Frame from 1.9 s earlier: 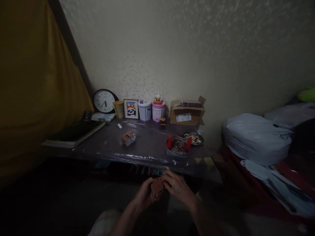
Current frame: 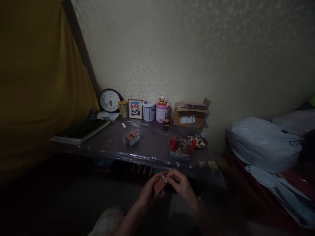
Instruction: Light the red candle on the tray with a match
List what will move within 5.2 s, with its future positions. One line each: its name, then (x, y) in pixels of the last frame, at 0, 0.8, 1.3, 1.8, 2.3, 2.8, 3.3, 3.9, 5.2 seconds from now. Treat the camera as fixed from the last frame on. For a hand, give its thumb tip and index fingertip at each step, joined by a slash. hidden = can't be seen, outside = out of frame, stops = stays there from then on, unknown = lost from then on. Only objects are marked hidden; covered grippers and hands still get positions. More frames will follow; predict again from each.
small brown matchbox: (160, 184) (157, 178) (161, 177) (161, 174) (165, 173) (163, 172) (163, 174) (157, 175) (144, 177)
wooden matchstick: hidden hidden hidden hidden (170, 169) (168, 169) (169, 173) (185, 162) (191, 155)
left hand: (159, 178)/(165, 174) (154, 172)/(158, 170) (159, 171)/(161, 171) (158, 172)/(161, 169) (160, 173)/(162, 170) (160, 173)/(161, 171) (159, 176)/(160, 173) (155, 176)/(156, 175) (140, 177)/(143, 176)
right hand: (167, 177)/(167, 180) (159, 186)/(160, 173) (163, 178)/(162, 173) (173, 169)/(171, 168) (173, 169)/(171, 167) (173, 173)/(169, 171) (175, 176)/(170, 175) (190, 165)/(187, 165) (198, 159)/(195, 160)

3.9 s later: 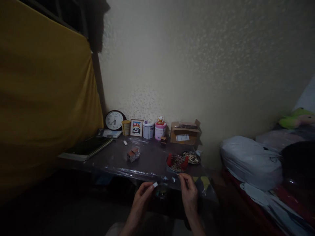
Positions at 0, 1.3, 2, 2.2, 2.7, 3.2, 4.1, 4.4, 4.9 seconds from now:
small brown matchbox: (155, 186) (143, 190) (138, 194) stops
wooden matchstick: (178, 174) (182, 168) (180, 162) (179, 160) (175, 157) (174, 155) stops
left hand: (153, 187)/(154, 186) (140, 189)/(142, 189) (136, 193)/(138, 195) stops
right hand: (182, 177)/(180, 178) (187, 171)/(185, 172) (184, 164)/(182, 164) (182, 162)/(180, 162) (179, 159)/(178, 159) (177, 156)/(177, 156) stops

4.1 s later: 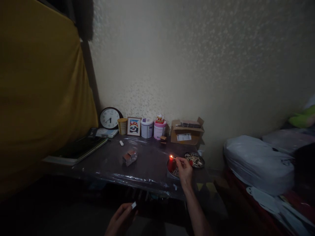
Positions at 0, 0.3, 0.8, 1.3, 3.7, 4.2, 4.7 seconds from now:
small brown matchbox: (133, 206) (134, 206) (134, 206) (134, 206) hidden hidden (158, 200)
wooden matchstick: (174, 158) (174, 158) (175, 158) (176, 158) (208, 167) (197, 155) hidden
right hand: (177, 159)/(176, 160) (177, 159)/(176, 160) (178, 159)/(177, 159) (178, 159)/(178, 159) (209, 168)/(210, 169) (199, 156)/(199, 156) (167, 195)/(165, 192)

